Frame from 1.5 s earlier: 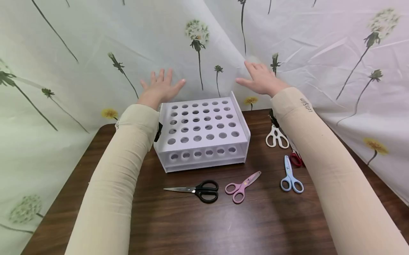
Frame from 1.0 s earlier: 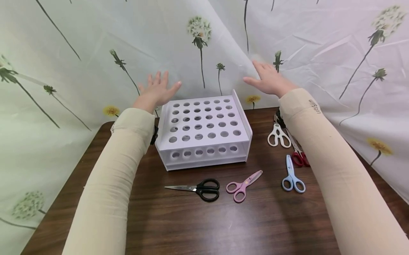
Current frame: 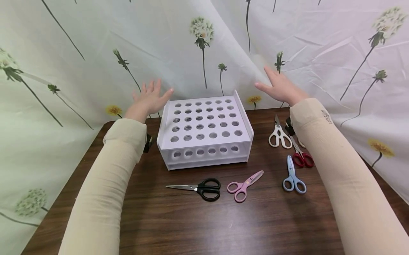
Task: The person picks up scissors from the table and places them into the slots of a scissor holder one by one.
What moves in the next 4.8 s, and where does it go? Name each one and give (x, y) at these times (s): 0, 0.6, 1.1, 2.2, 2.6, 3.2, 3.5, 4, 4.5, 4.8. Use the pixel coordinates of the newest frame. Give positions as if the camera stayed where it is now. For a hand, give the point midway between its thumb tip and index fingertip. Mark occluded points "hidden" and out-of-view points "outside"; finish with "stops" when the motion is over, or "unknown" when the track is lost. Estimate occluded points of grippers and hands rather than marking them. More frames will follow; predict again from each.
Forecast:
left hand: (158, 83) (153, 88) (151, 95) unknown
right hand: (252, 73) (256, 78) (260, 83) (267, 97) (271, 104) (273, 117) (275, 122) (275, 129) (274, 134) (275, 137)

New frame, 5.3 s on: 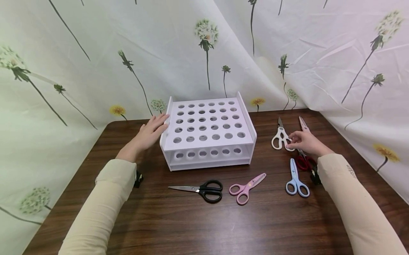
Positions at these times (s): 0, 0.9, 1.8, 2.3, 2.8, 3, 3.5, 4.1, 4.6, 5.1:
white-handled scissors: (281, 133) (282, 133) (281, 132) (284, 128) (290, 122) (293, 117) (291, 107) (290, 99) (286, 90) (270, 90)
right hand: (279, 143) (281, 151) (283, 150) (286, 141) (294, 130) (297, 125) (302, 115) (309, 104) (310, 93) (295, 84)

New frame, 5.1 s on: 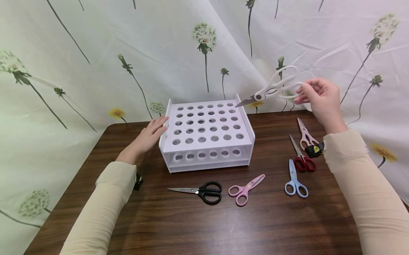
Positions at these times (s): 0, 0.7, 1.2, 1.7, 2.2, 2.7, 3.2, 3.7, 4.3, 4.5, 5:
white-handled scissors: (268, 92) (258, 99) (256, 103) (253, 105) (249, 107) (245, 112) (242, 115) (241, 116) stops
right hand: (293, 86) (278, 84) (273, 84) (268, 85) (264, 88) (258, 91) (252, 94) (250, 95) (244, 99) (244, 99) (248, 98)

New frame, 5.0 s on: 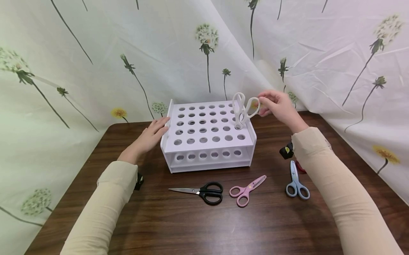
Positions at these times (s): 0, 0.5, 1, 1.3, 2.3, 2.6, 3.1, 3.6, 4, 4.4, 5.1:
right hand: (250, 98) (261, 98) (275, 101) (285, 103) (298, 109) (301, 114) (304, 122) (307, 127) (308, 131) (308, 137) (307, 140)

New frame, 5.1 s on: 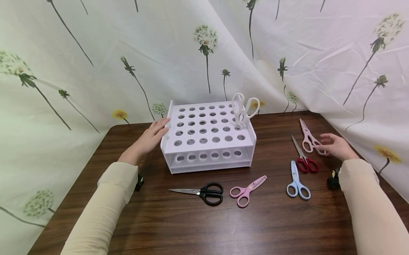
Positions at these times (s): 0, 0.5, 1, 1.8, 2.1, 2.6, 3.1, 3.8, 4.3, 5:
large pale pink scissors: (308, 137) (309, 137) (308, 137) (310, 135) (309, 135) (311, 129) (311, 122) (311, 112) (306, 113) (306, 102)

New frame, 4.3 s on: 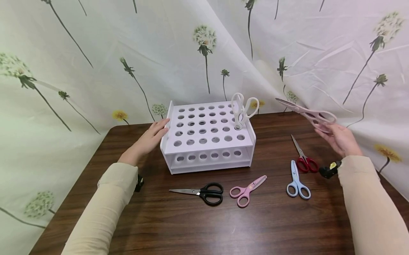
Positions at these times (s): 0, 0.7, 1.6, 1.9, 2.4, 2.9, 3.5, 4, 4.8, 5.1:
large pale pink scissors: (305, 112) (305, 101) (299, 83) (292, 83) (280, 96) (274, 98) (268, 105) (265, 110) (258, 114) (255, 116)
right hand: (313, 122) (317, 111) (318, 91) (313, 88) (301, 87) (296, 87) (287, 90) (283, 93) (270, 95) (266, 95)

